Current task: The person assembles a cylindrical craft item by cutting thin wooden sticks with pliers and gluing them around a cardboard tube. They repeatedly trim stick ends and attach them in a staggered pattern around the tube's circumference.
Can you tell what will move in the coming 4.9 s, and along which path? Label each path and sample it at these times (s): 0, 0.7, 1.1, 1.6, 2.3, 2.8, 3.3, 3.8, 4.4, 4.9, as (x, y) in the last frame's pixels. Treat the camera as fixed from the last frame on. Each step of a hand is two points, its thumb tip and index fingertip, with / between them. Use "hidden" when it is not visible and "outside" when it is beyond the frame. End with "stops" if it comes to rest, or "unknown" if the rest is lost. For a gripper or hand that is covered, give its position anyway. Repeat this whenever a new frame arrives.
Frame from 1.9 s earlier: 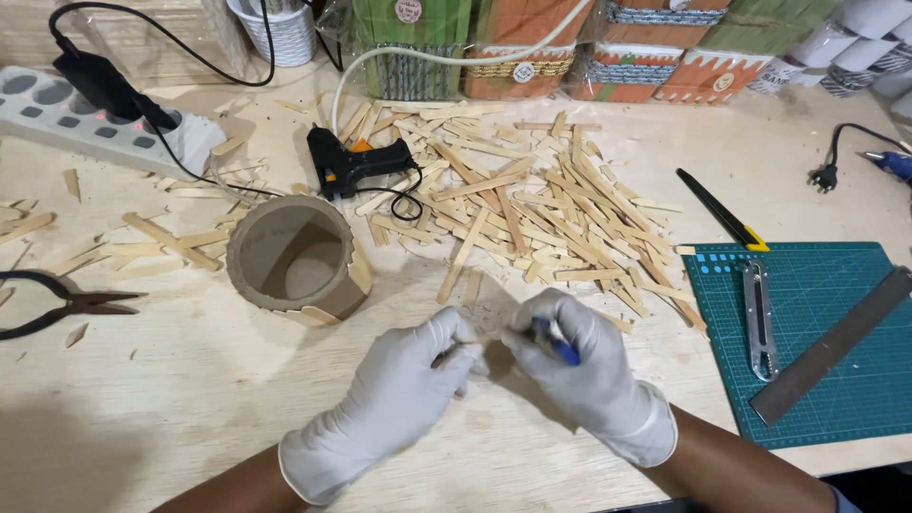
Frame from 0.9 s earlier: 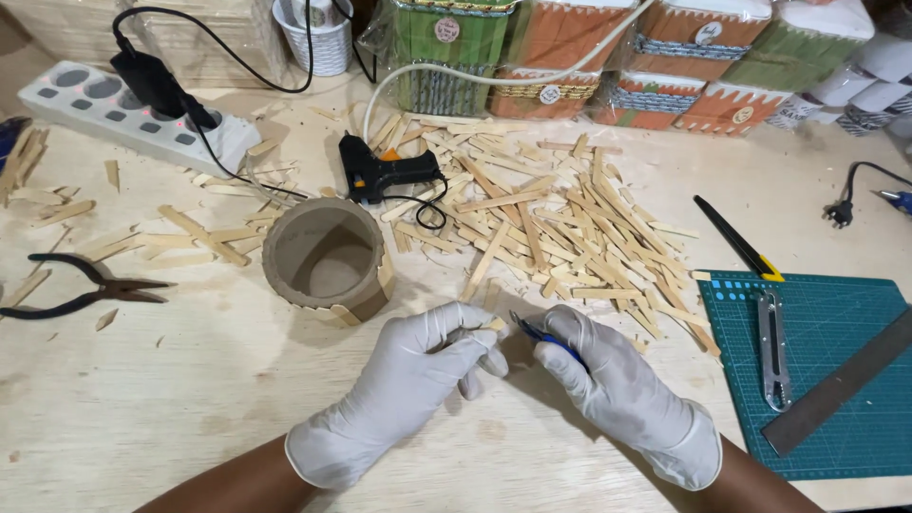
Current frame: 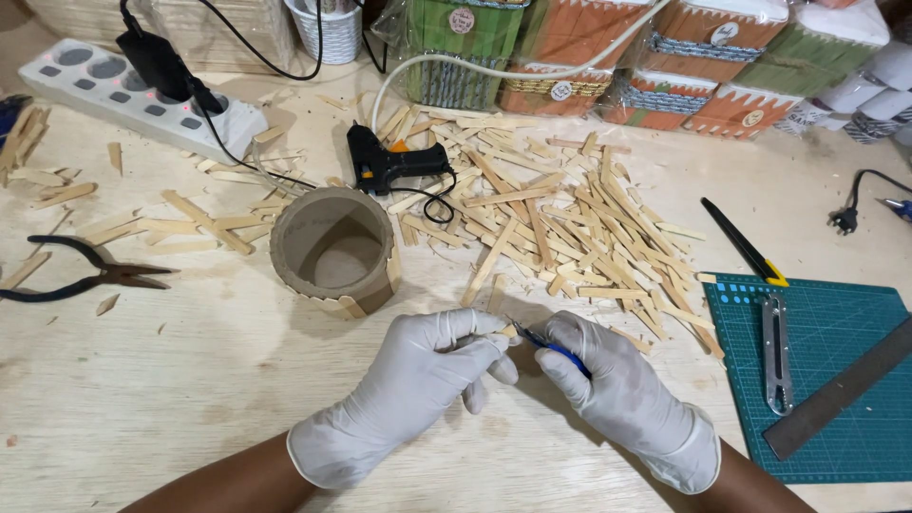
blue-handled cutting pliers: (550, 346) (548, 347) (546, 350) (558, 320) (578, 309) (554, 320) (548, 336) (540, 340) (541, 346) (541, 349)
thin wooden craft stick: (487, 336) (485, 335) (487, 337) (494, 358) (506, 325) (500, 313) (483, 319) (492, 329) (499, 337) (498, 336)
left hand: (502, 342)/(516, 341) (504, 337)/(510, 350) (504, 341)/(512, 349) (512, 366)/(510, 391) (496, 320)/(522, 284) (479, 310)/(505, 316) (485, 330)/(504, 337) (498, 343)/(510, 349) (507, 350)/(515, 355) (507, 350)/(512, 361)
right hand: (543, 359)/(541, 351) (542, 359)/(528, 338) (539, 358)/(547, 358) (529, 355)/(527, 338) (552, 326)/(559, 341) (548, 316)/(511, 323) (569, 341)/(531, 370) (548, 359)/(534, 331) (545, 362)/(528, 333) (540, 365)/(523, 329)

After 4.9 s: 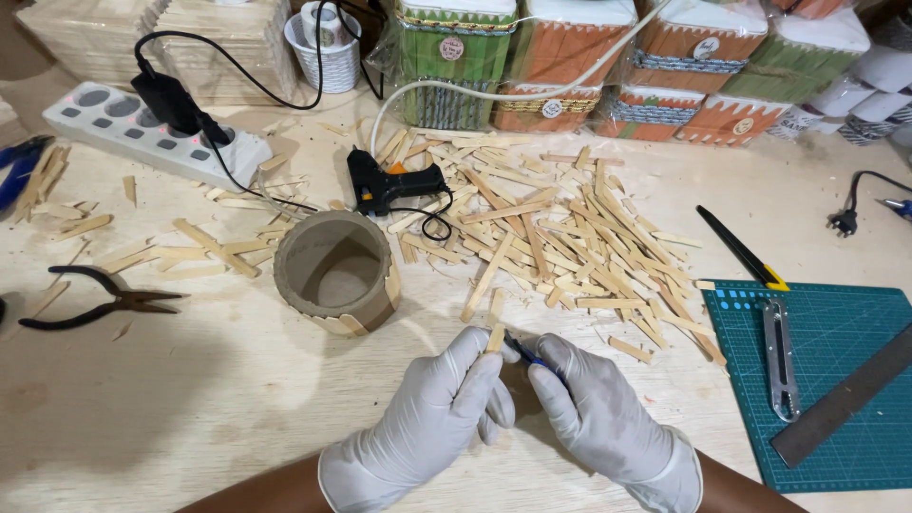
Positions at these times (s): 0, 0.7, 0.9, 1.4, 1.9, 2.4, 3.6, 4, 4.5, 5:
blue-handled cutting pliers: (534, 359) (526, 365) (526, 364) (528, 365) (530, 364) (522, 351) (533, 355) (543, 329) (549, 327) (530, 349)
thin wooden craft stick: (492, 348) (492, 349) (492, 349) (492, 346) (489, 346) (487, 341) (488, 343) (479, 325) (475, 317) (486, 326)
left hand: (500, 361)/(506, 372) (498, 360)/(502, 368) (499, 362)/(502, 372) (495, 361)/(506, 340) (497, 362)/(504, 352) (492, 352)/(501, 361) (492, 357)/(492, 370) (481, 329)/(496, 351) (460, 309)/(499, 337) (486, 337)/(498, 343)
right hand: (533, 375)/(516, 340) (531, 379)/(509, 343) (530, 378)/(509, 342) (530, 381)/(510, 336) (521, 374)/(508, 351) (522, 369)/(507, 333) (515, 358)/(521, 362) (531, 340)/(546, 335) (537, 340)/(542, 345) (529, 364)/(529, 361)

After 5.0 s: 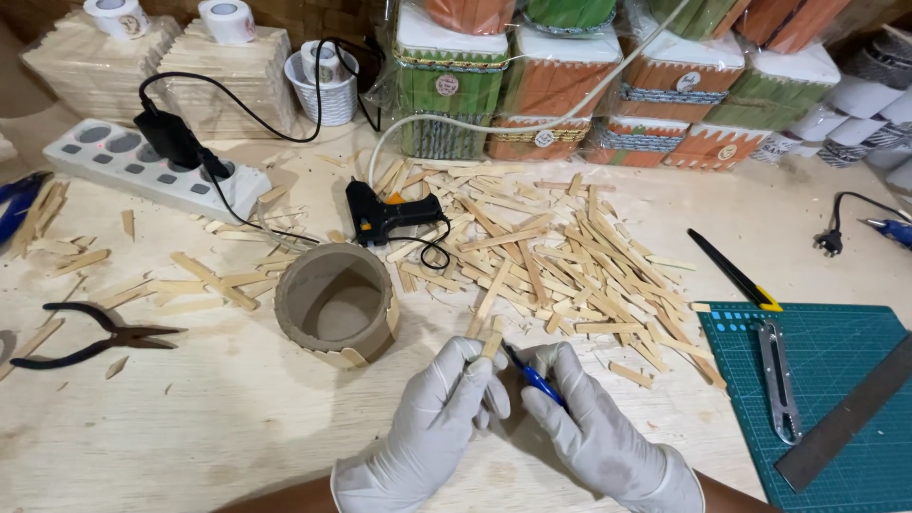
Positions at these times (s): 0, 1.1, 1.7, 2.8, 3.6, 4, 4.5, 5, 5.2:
blue-handled cutting pliers: (532, 375) (528, 379) (537, 385) (535, 379) (536, 388) (536, 388) (538, 396) (538, 400) (638, 309)
thin wooden craft stick: (487, 353) (486, 358) (496, 371) (489, 366) (491, 371) (493, 375) (500, 384) (500, 387) (474, 366)
left hand: (488, 364)/(500, 370) (488, 367)/(494, 371) (499, 385)/(505, 372) (495, 379)/(494, 372) (496, 383)/(501, 379) (500, 386)/(503, 384) (505, 398)/(512, 392) (502, 401)/(507, 401) (481, 379)/(488, 377)
right hand: (531, 391)/(530, 387) (526, 395)/(526, 390) (526, 396)/(518, 385) (526, 389)/(541, 374) (524, 398)/(525, 385) (522, 400)/(509, 367) (520, 394)/(538, 406) (510, 402)/(522, 418) (618, 310)/(607, 340)

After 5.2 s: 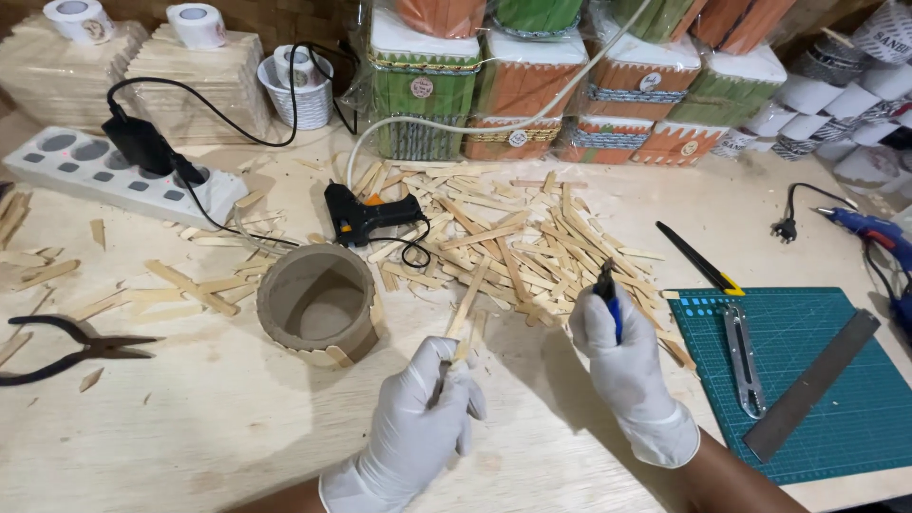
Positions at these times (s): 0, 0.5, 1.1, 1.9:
blue-handled cutting pliers: (608, 296) (533, 334) (519, 370) (518, 373)
thin wooden craft stick: (455, 359) (457, 334) (473, 349) (476, 354)
left hand: (462, 371)/(469, 368) (448, 330)/(478, 336) (479, 365)/(482, 361) (480, 369)/(481, 360)
right hand: (590, 299)/(581, 328) (526, 349)/(525, 346) (517, 385)/(511, 351) (509, 383)/(517, 379)

